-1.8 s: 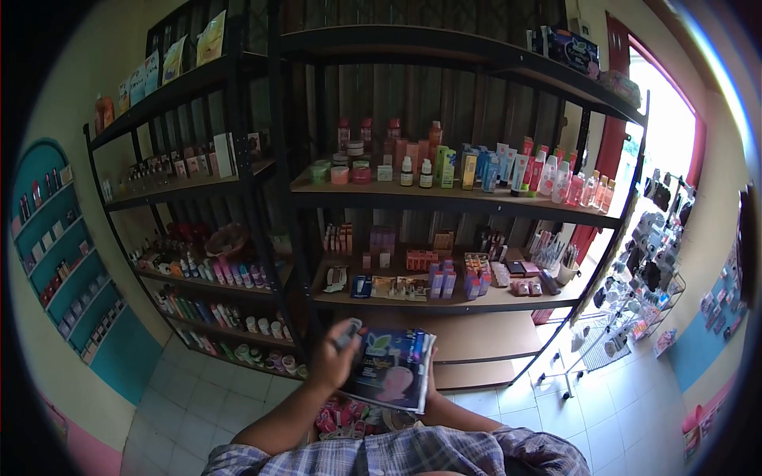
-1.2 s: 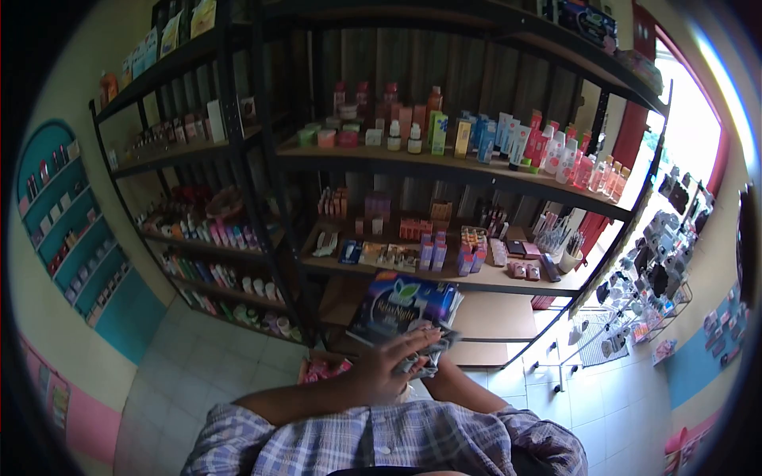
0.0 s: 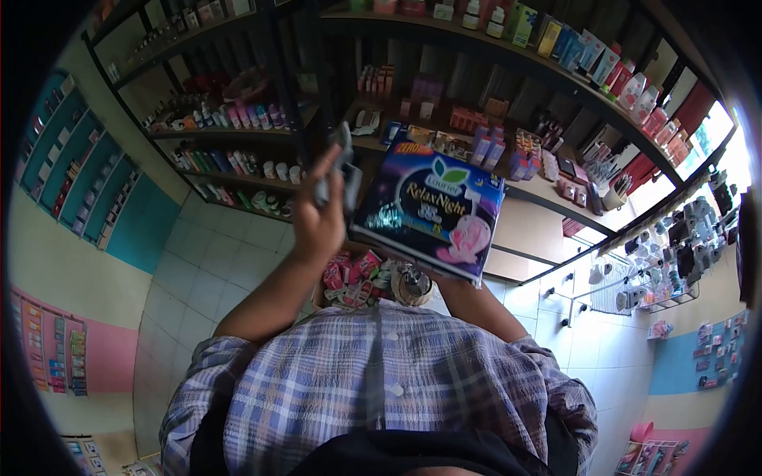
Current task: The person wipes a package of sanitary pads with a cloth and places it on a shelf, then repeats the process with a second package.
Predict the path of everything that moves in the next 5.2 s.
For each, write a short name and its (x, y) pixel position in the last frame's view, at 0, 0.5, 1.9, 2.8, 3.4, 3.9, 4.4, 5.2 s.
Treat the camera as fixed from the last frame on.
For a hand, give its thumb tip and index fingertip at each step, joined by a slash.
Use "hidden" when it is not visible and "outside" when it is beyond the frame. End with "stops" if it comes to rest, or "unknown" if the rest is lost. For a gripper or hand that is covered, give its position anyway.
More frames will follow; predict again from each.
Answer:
dark blue Relax Night pad package: (431, 211) (402, 203) outside hidden hidden hidden hidden hidden
gray cloth: (342, 176) (336, 247) (297, 36) hidden hidden hidden hidden (309, 168)
left hand: (339, 175)/(338, 151) (314, 227)/(334, 219) outside unknown
right hand: (449, 216)/(423, 199) (419, 211)/(399, 196) (445, 15)/outside unknown

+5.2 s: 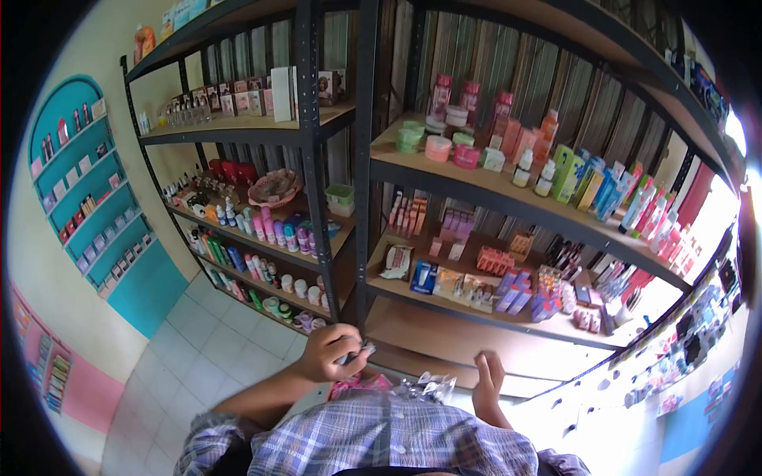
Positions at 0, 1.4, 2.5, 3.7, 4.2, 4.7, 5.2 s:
gray cloth: (356, 353) (314, 450) (336, 415) (314, 337) (362, 364) (482, 363) (535, 399)
pink Protex pad package: hidden (341, 384) (345, 389) (351, 364) (374, 372) (501, 382) (544, 370)
left hand: (368, 352)/(355, 352) (324, 446)/(322, 442) (341, 406)/(342, 400) (308, 344)/(313, 325) (350, 377)/(364, 366) (476, 371)/(490, 353) (529, 406)/(539, 390)
right hand: (481, 358)/(477, 357) (393, 428)/(393, 436) (343, 396)/(352, 397) (367, 374)/(368, 361) (375, 383)/(385, 365) (517, 387)/(511, 369) (570, 366)/(542, 360)

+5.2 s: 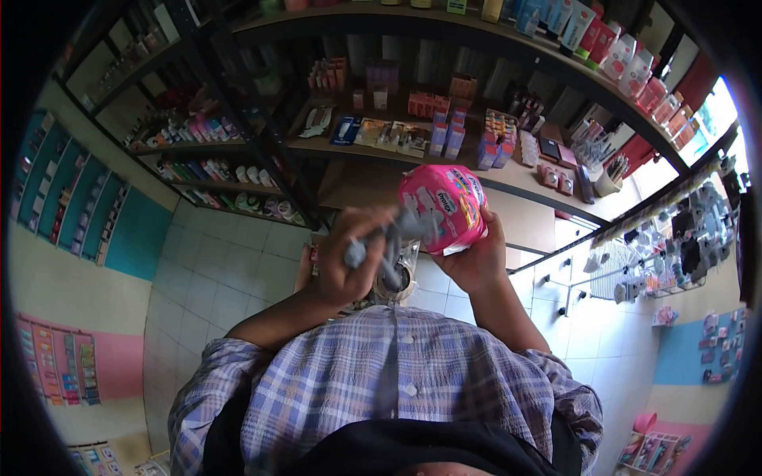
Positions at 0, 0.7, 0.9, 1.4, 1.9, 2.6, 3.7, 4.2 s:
gray cloth: (395, 238) (325, 195) (335, 210) (350, 206) (363, 267) (375, 231) (329, 266) (336, 274)
pink Protex pad package: (444, 208) (403, 182) (394, 207) (422, 237) (410, 270) (397, 285) (356, 292) (366, 286)
left hand: (389, 247)/(399, 224) (307, 182)/(319, 167) (343, 197)/(350, 180) (329, 201)/(336, 176) (372, 242)/(388, 236) (364, 220)/(376, 206) (329, 267)/(346, 261) (339, 259)/(355, 256)
right hand: (486, 207)/(446, 196) (436, 191)/(435, 168) (435, 204)/(411, 185) (476, 220)/(432, 210) (468, 256)/(441, 246) (433, 279)/(398, 268) (350, 316)/(371, 260) (387, 273)/(385, 263)

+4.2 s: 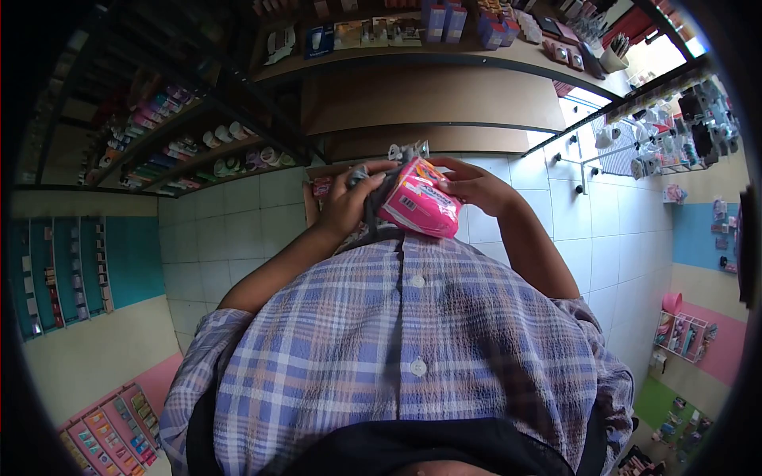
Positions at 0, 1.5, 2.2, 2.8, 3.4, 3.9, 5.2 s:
gray cloth: (379, 196) (255, 173) (319, 165) (313, 156) (319, 144) (285, 136) (512, 58)
pink Protex pad package: (421, 200) (425, 199) (360, 180) (356, 157) (383, 136) (381, 133) (510, 114)
left hand: (378, 176)/(394, 168) (265, 144)/(260, 148) (303, 196)/(314, 159) (318, 161)/(306, 130) (314, 172)/(308, 125) (297, 154)/(286, 122) (515, 95)/(496, 47)
right hand: (440, 178)/(426, 167) (448, 187)/(423, 159) (366, 178)/(348, 160) (406, 123)/(346, 134) (428, 104)/(373, 106) (432, 110)/(386, 106) (541, 106)/(494, 102)

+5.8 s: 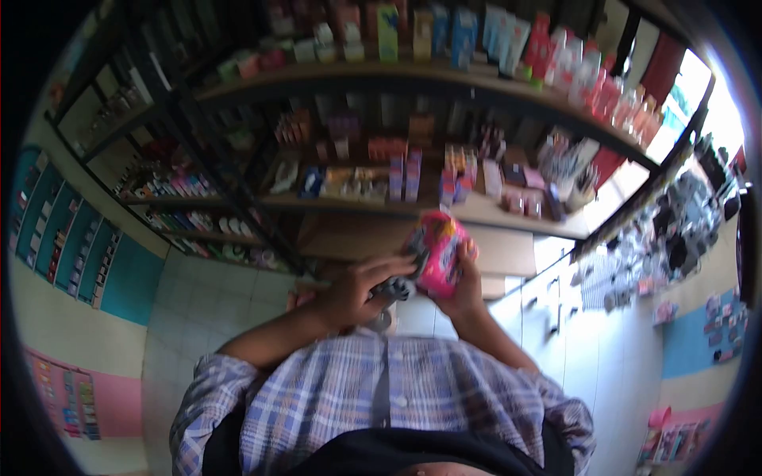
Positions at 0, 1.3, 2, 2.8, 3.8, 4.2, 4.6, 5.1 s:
gray cloth: (401, 276) (256, 169) outside hidden hidden hidden hidden hidden
pink Protex pad package: (438, 253) (329, 127) (557, 40) hidden hidden hidden hidden hidden
left hand: (394, 292)/(410, 262) (305, 183)/(236, 126) (634, 130)/(531, 4) unknown
right hand: (468, 243)/(430, 237) (362, 167)/(363, 127) (615, 79)/(563, 40) unknown

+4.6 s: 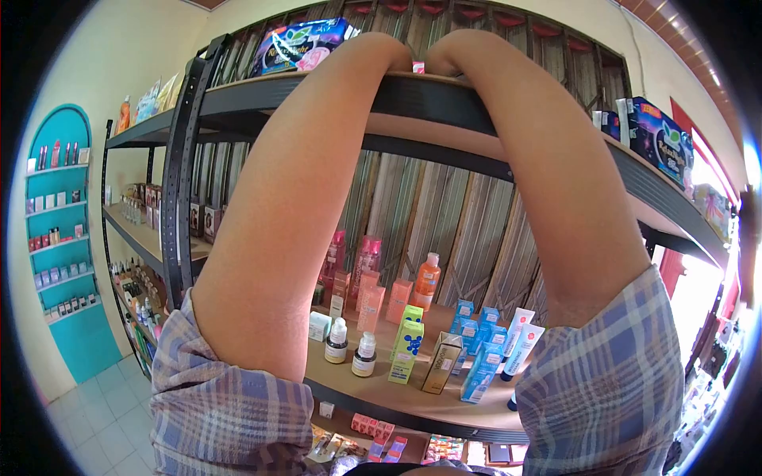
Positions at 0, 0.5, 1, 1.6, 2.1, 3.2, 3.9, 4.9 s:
gray cloth: (515, 69) (602, 77) hidden outside outside outside outside outside
left hand: (393, 79)/(393, 75) (384, 34)/(373, 37) unknown
right hand: (437, 80)/(444, 71) (586, 18)/(598, 16) unknown

